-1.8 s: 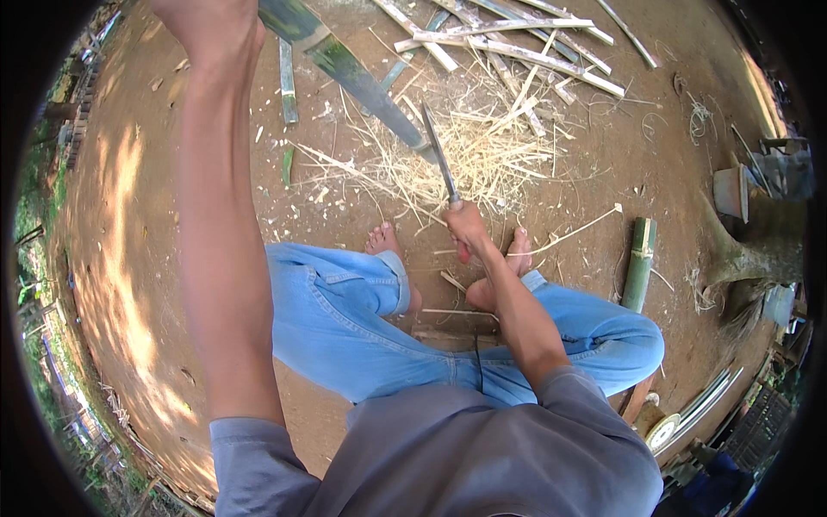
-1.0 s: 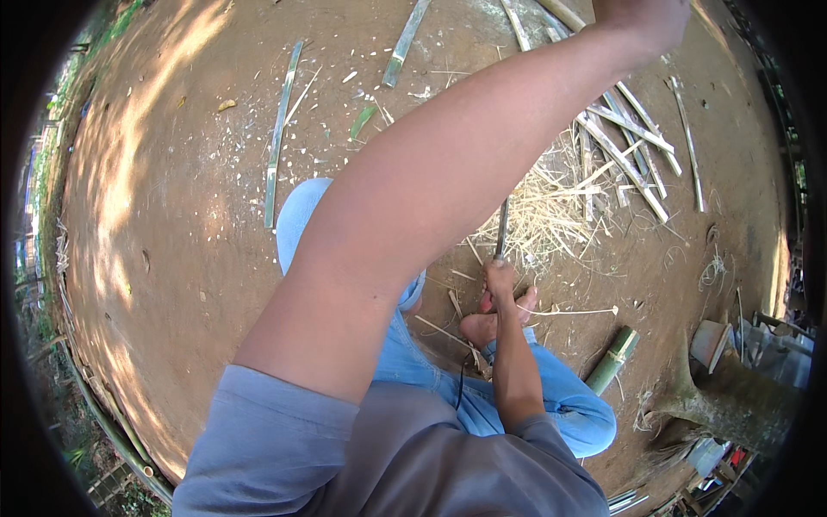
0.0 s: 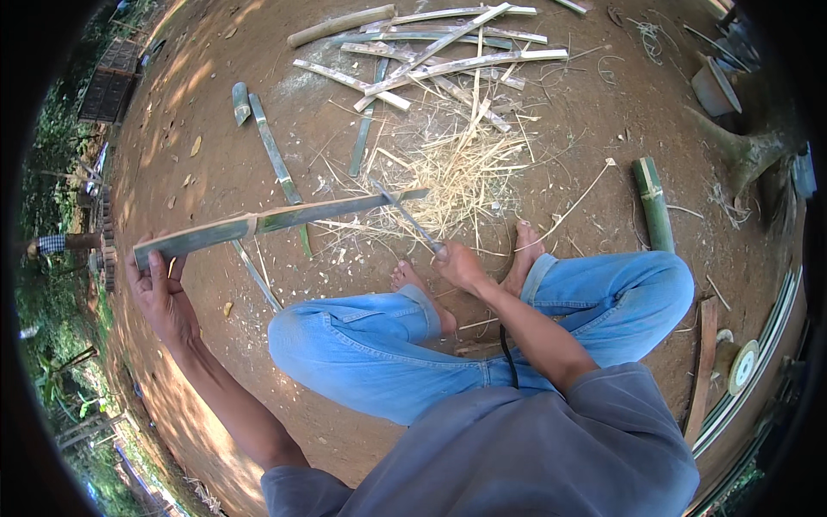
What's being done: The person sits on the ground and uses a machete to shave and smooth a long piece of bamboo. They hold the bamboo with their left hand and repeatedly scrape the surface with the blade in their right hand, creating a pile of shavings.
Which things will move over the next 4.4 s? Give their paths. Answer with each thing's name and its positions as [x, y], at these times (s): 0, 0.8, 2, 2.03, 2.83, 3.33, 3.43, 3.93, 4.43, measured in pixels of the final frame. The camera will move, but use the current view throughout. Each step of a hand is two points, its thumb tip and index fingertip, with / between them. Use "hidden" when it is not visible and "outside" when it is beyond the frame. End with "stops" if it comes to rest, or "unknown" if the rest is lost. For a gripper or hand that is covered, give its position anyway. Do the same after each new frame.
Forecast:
long split bamboo strip: [297, 215] [330, 250] [332, 235] [330, 237] [326, 236] [329, 235] [324, 236] [323, 231] [322, 229]
machete: [419, 227] [393, 248] [420, 223] [417, 223] [400, 235] [433, 223] [405, 234] [423, 226] [410, 223]
left hand: [150, 259]/[147, 240] [156, 333]/[177, 331] [143, 318]/[166, 303] [143, 320]/[166, 306] [138, 306]/[157, 292] [137, 305]/[160, 295] [133, 305]/[155, 294] [129, 286]/[150, 279] [122, 286]/[146, 280]
right hand: [436, 254]/[442, 256] [437, 273]/[442, 269] [445, 255]/[449, 253] [441, 258]/[446, 256] [438, 264]/[440, 259] [448, 257]/[452, 255] [440, 259]/[444, 257] stops

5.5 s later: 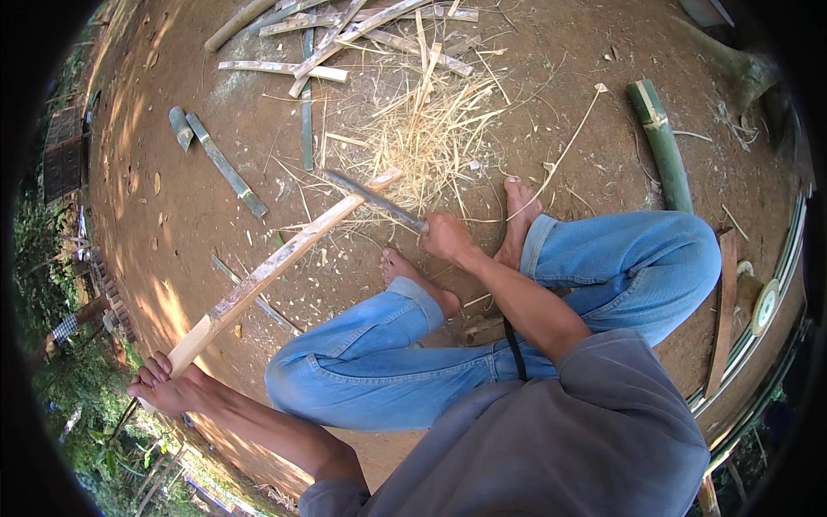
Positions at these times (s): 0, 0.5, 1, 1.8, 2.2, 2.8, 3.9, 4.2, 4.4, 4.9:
long split bamboo strip: [284, 256] [280, 254] [275, 265] [277, 267] [269, 270] [283, 281] [289, 270] [288, 263] stops
machete: [390, 208] [407, 204] [371, 218] [420, 194] [419, 195] [343, 251] [333, 254] [359, 225] [426, 193] [377, 217]
left hand: [128, 395]/[144, 382] [126, 379]/[139, 366] [133, 408]/[144, 379] [127, 394]/[135, 381] [130, 396]/[148, 398] [145, 420]/[166, 425] [142, 407]/[161, 414] [145, 409]/[163, 416] [145, 401]/[162, 407] [142, 395]/[156, 400]
right hand: [432, 231]/[436, 226] [441, 231]/[445, 230] [407, 247]/[416, 249] [441, 218]/[449, 226] [431, 228]/[436, 238] [403, 268]/[408, 261] [391, 270]/[396, 262] [405, 258]/[412, 250] [438, 230]/[446, 227] [418, 242]/[425, 239]

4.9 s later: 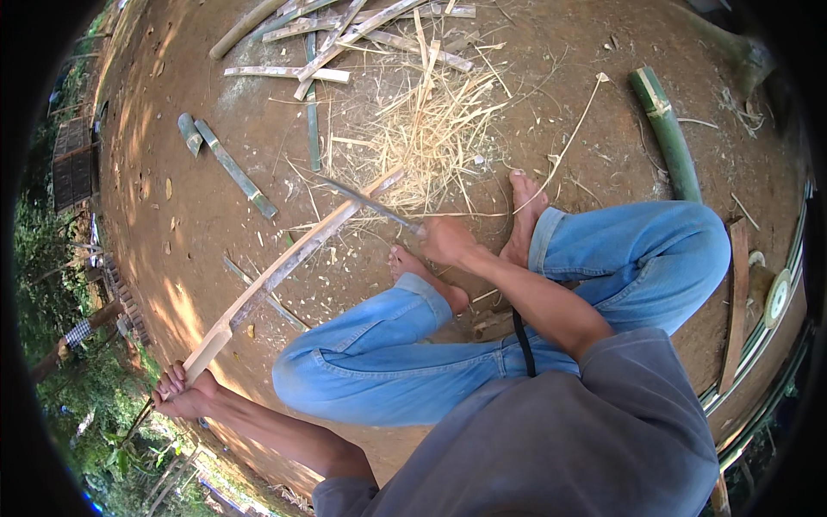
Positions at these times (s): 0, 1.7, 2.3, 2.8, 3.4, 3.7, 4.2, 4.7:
long split bamboo strip: [292, 258] [252, 287] [249, 282] [242, 294] [271, 329] [277, 323] [286, 306] [279, 307]
machete: [385, 212] [372, 236] [431, 167] [404, 164] [338, 288] [355, 264] [362, 257] [409, 218]
left hand: [152, 388]/[165, 392] [154, 374]/[167, 358] [141, 383]/[153, 360] [143, 388]/[154, 383] [190, 444]/[203, 439] [193, 453]/[205, 444] stops

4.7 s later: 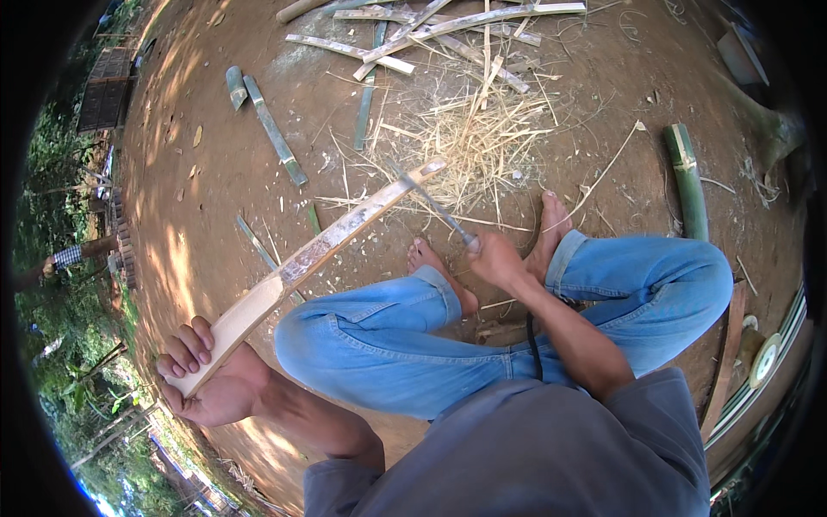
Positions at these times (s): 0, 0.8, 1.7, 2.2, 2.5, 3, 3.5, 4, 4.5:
long split bamboo strip: [313, 252] [330, 251] [314, 250] [324, 249] [327, 245] [330, 246] [334, 237] [328, 232] [322, 227]
machete: [442, 213] [362, 272] [423, 204] [381, 229] [443, 204] [351, 272] [447, 197] [470, 193] [412, 199]
left hand: [165, 386]/[183, 380] [178, 412]/[201, 406] [154, 369]/[163, 363] [143, 385]/[193, 401] [141, 383]/[188, 402] [143, 392]/[195, 409] [137, 380]/[185, 400] [134, 363]/[177, 385] [132, 342]/[165, 367]
right hand: [469, 253]/[472, 248] [433, 279]/[435, 265] [458, 245]/[463, 242] [445, 265]/[445, 253] [468, 244]/[469, 233] [434, 278]/[434, 265] [472, 232]/[475, 231] [480, 222]/[484, 225] [445, 248]/[447, 238]

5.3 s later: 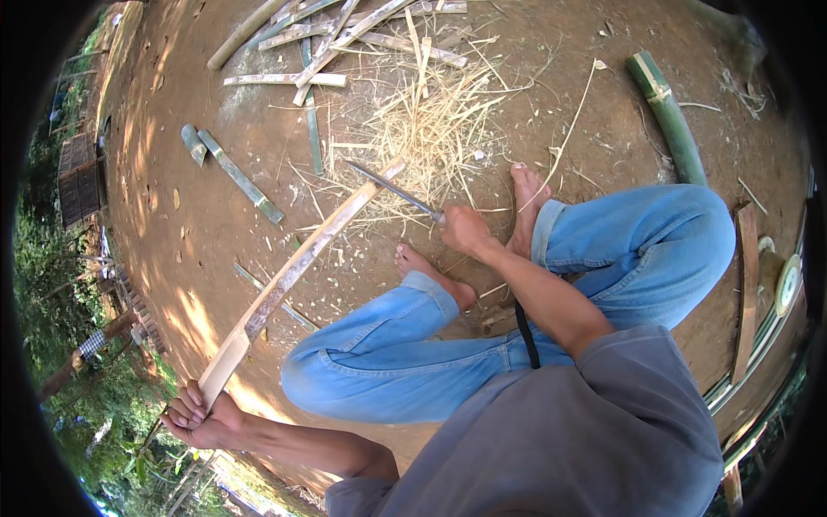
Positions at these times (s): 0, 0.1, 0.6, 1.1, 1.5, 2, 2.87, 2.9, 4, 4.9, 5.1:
machete: [407, 196] [435, 185] [375, 218] [427, 179] [388, 197] [408, 187] [425, 181] [420, 190] [388, 211] [362, 228] [392, 189]
left hand: [162, 411]/[188, 424] [160, 408]/[186, 419] [168, 414]/[192, 424] [160, 400]/[183, 413] [162, 399]/[186, 414] [162, 395]/[184, 409] [163, 396]/[178, 389] [164, 397]/[179, 389] [177, 402]/[191, 390] [175, 403]/[170, 370] [178, 395]/[175, 369]
right hand: [448, 217]/[455, 216] [451, 217]/[459, 216] [426, 235]/[428, 228] [449, 206]/[454, 204] [433, 212]/[438, 207] [443, 202]/[452, 203] [453, 208]/[455, 206] [452, 212]/[455, 209] [433, 230]/[436, 223] [419, 236]/[422, 227] [427, 217]/[432, 210]

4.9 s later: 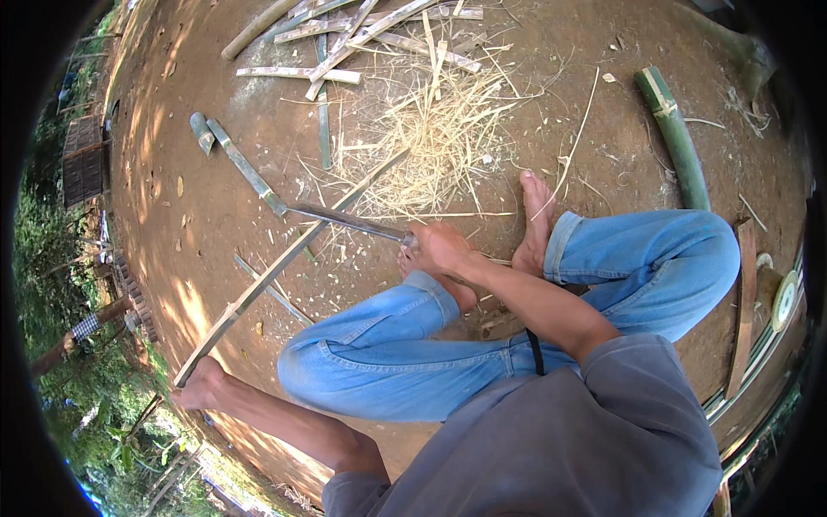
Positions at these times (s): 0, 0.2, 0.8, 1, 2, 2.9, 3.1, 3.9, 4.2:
machete: [366, 226] [398, 189] [437, 167] [364, 216] [409, 188] [437, 171] [442, 173] [426, 182] [442, 179]
left hand: [165, 392]/[162, 357] [169, 384]/[167, 357] [163, 384]/[164, 354] [163, 391]/[167, 352] [165, 392]/[179, 369] [161, 396]/[174, 368] [167, 398]/[176, 371] [166, 406]/[169, 380] [165, 404]/[168, 379]
right hand: [422, 238]/[426, 229] [431, 219]/[436, 212] [460, 194]/[464, 193] [410, 240]/[410, 236] [454, 200]/[460, 199] [458, 200]/[462, 197] [464, 198]/[470, 196] [454, 209]/[457, 208] [463, 205]/[467, 207]

